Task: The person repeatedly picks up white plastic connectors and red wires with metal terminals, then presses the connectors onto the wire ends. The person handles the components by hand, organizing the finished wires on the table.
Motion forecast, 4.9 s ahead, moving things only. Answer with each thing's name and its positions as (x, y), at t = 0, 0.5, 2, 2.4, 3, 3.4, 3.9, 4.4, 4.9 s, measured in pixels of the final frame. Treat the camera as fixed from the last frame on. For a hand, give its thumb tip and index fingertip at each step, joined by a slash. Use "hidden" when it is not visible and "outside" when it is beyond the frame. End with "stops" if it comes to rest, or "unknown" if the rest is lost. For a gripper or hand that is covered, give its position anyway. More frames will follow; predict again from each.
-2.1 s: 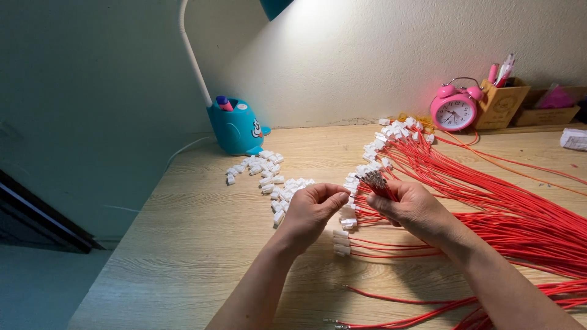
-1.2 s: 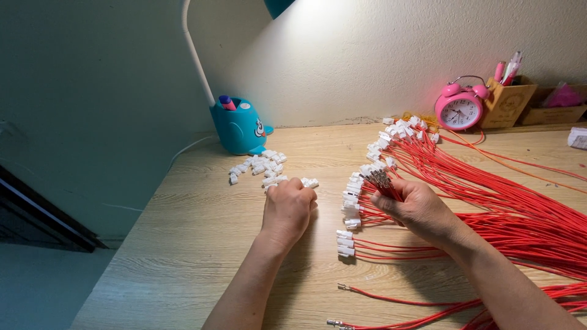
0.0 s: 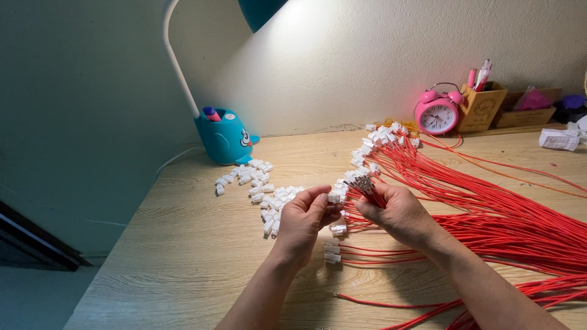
bundle of red wires with metal terminals: (369, 190) (367, 190) (361, 203) (362, 202) (370, 189) stops
white plastic connector: (334, 198) (339, 199) (344, 204) (345, 203) (345, 201) hidden hidden hidden hidden
left hand: (325, 195)/(330, 189) (334, 198)/(335, 190) (350, 200)/(348, 196) (356, 204)/(350, 198) (349, 201)/(344, 197) (338, 196)/(340, 192) (321, 191)/(324, 189) (292, 224)/(290, 213) (316, 199)/(323, 193)
right hand: (355, 205)/(356, 206) (355, 207)/(357, 208) (345, 221)/(357, 228) (346, 224)/(357, 228) (356, 206)/(362, 213) (358, 202)/(361, 203) stops

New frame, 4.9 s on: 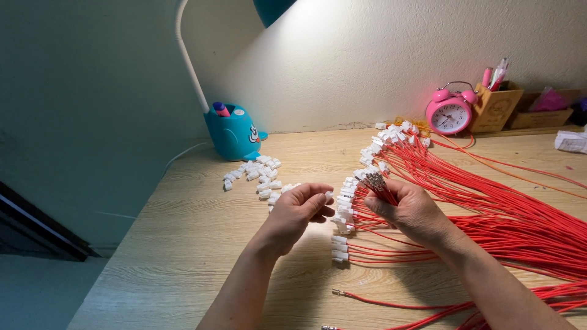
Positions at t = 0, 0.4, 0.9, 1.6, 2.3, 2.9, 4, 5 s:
bundle of red wires with metal terminals: (380, 187) (376, 190) (371, 195) stops
white plastic connector: (329, 195) (334, 201) (343, 204) (343, 198) (343, 200) (347, 195) (342, 199) (351, 202)
left hand: (325, 196)/(332, 190) (327, 194)/(339, 194) (337, 192)/(345, 201) (346, 204)/(348, 191) (347, 206)/(349, 196) (346, 201)/(347, 186) (338, 199)/(342, 189) (353, 205)/(355, 195)

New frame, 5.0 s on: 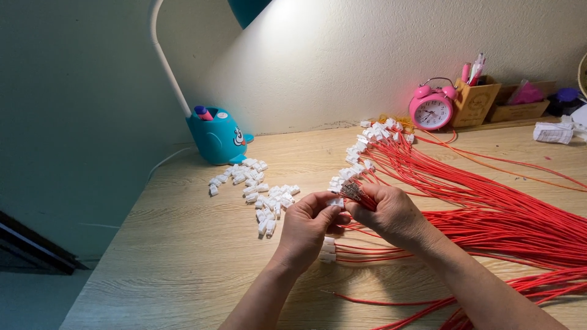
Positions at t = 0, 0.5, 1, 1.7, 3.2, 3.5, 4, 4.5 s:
bundle of red wires with metal terminals: (357, 194) (358, 193) (358, 191) (358, 194) (342, 207) (346, 194) (358, 189) (345, 189)
left hand: (339, 206)/(340, 196) (334, 198)/(330, 185) (338, 203)/(340, 201) (286, 206)/(284, 196) (290, 204)/(292, 209) (290, 203)/(290, 206) (311, 188)/(309, 185) (319, 188)/(317, 182)
right hand: (350, 207)/(353, 209) (342, 203)/(346, 206) (343, 209)/(354, 215) (346, 208)/(347, 213) (329, 220)/(337, 225) (338, 203)/(345, 207) (347, 199)/(352, 204) (337, 199)/(344, 205)

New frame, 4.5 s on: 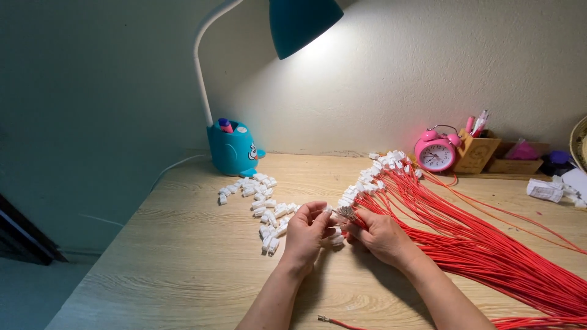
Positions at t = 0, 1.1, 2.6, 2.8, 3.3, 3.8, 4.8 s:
white plastic connector: (328, 210) (336, 222) stops
left hand: (328, 212)/(326, 206) (334, 226)/(333, 211) (343, 227)/(345, 219) stops
right hand: (344, 225)/(349, 232) (356, 229)/(357, 229) stops

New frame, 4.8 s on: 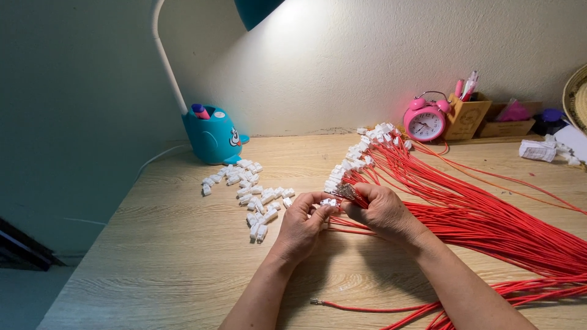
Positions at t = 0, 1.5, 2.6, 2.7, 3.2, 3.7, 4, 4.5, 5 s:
white plastic connector: (328, 203) (329, 205) (326, 204) (329, 205) (331, 207) (330, 208) (330, 205) (332, 216) (332, 216)
left hand: (332, 206)/(333, 198) (334, 210)/(335, 204) (330, 206)/(335, 199) (331, 209)/(335, 200) (335, 210)/(335, 203) (336, 211)/(336, 202) (334, 210)/(331, 198) (331, 193)/(329, 192) (323, 194)/(324, 194)

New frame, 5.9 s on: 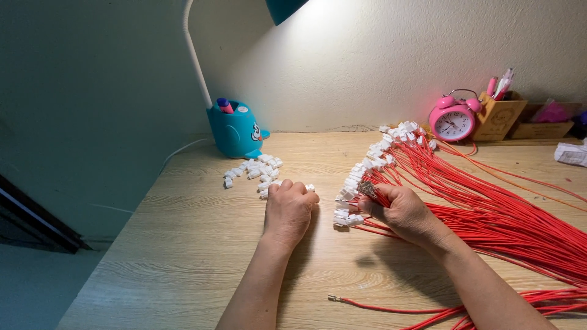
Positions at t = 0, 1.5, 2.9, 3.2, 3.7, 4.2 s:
bundle of red wires with metal terminals: (373, 192) (382, 188) (382, 185) (381, 184) (375, 191) (383, 184)
left hand: (314, 200)/(314, 205) (330, 191)/(331, 182) (345, 193)/(341, 186) (340, 198)/(337, 189) (353, 194)/(350, 176) (357, 198)/(357, 198)
right hand: (361, 206)/(364, 207) (365, 200)/(367, 195) (365, 196)/(362, 195) (366, 197)/(364, 193) (354, 209)/(358, 201) (363, 203)/(369, 200)

